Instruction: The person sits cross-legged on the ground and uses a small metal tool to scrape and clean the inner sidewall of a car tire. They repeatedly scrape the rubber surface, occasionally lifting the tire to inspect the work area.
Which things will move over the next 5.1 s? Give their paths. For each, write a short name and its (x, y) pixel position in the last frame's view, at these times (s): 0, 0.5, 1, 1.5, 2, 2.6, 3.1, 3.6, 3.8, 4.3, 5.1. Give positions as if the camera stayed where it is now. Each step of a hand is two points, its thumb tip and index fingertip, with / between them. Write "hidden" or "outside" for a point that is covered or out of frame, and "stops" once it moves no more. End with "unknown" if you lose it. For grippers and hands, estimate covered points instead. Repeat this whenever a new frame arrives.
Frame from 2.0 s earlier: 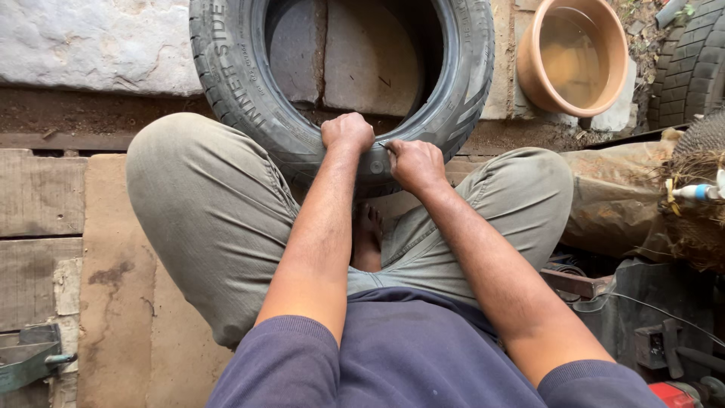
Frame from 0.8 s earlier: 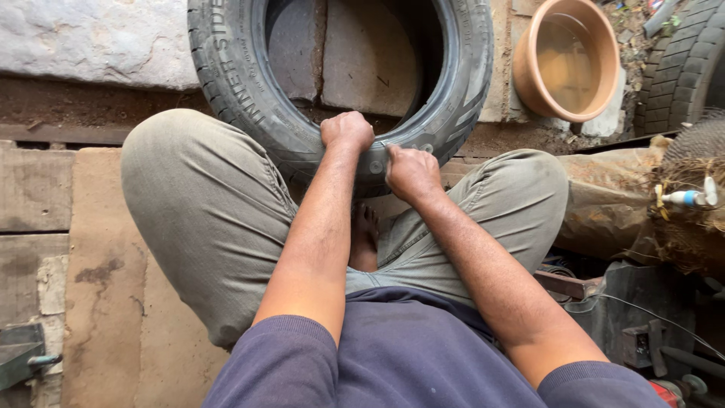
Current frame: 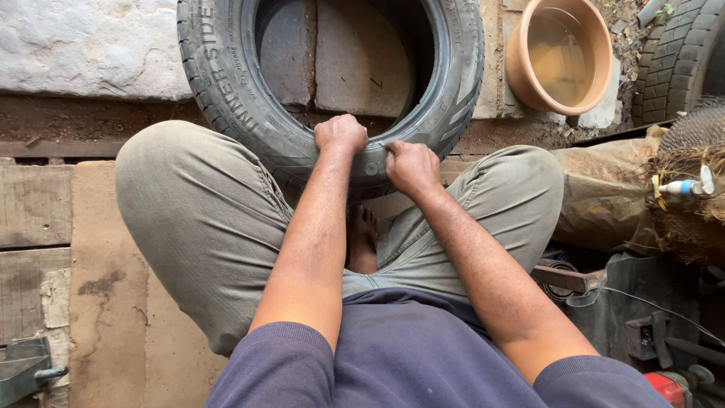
left hand: (357, 134)/(350, 136) (356, 134)/(350, 136) (362, 132)/(351, 133) (366, 147)/(352, 137) (367, 145)/(351, 138) (365, 146)/(349, 137) (365, 146)/(349, 136) (366, 146)/(350, 137) (368, 146)/(352, 136) (365, 146)/(353, 138) (371, 146)/(352, 137)

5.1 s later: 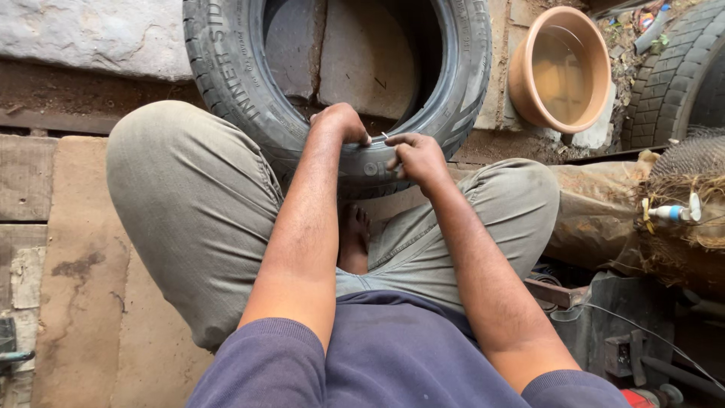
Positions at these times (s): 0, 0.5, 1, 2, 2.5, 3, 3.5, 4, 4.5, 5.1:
small metal scraping tool: (386, 136) (431, 115) (418, 124) (409, 118) (406, 119) (402, 116) (401, 115) (402, 112) stops
right hand: (399, 149)/(386, 141) (413, 120)/(419, 95) (403, 117)/(401, 121) (392, 120)/(380, 123) (386, 125)/(380, 130) stops

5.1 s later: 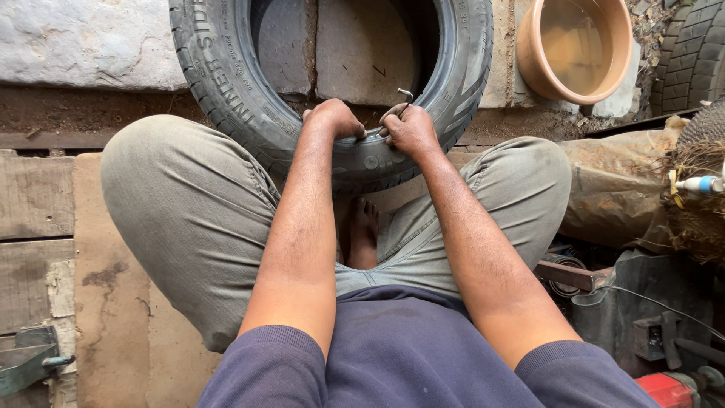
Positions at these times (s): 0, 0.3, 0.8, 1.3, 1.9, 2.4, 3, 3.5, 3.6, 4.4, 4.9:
small metal scraping tool: (406, 102) (408, 100) (411, 101) (414, 99) (405, 100) (402, 124) (400, 122) (404, 119) (403, 119) (409, 115) (407, 113)

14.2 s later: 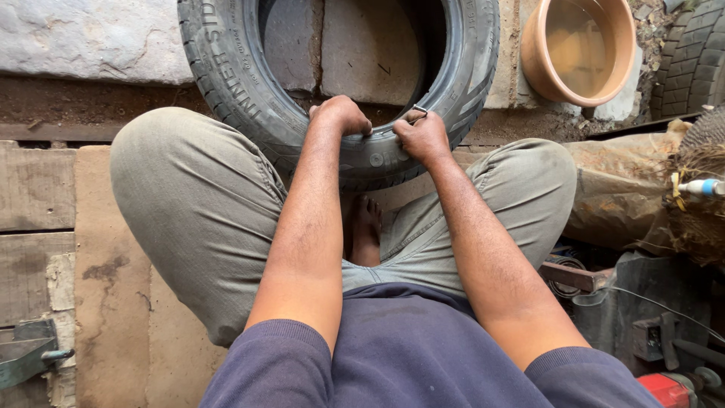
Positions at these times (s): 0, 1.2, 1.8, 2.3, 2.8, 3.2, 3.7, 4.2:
small metal scraping tool: (418, 110) (417, 111) (415, 111) (414, 116) (443, 109) (452, 104) (435, 107) (428, 108)
left hand: (369, 132)/(353, 126) (368, 134)/(352, 127) (367, 133)/(351, 126) (369, 134)/(351, 127) (382, 134)/(357, 127) (375, 129)/(369, 122) stops
right hand: (399, 126)/(396, 133) (399, 126)/(396, 133) (399, 126)/(396, 132) (398, 129)/(395, 133) (439, 99)/(436, 90) (444, 93)/(441, 88) (425, 94)/(421, 94) (418, 96)/(415, 94)

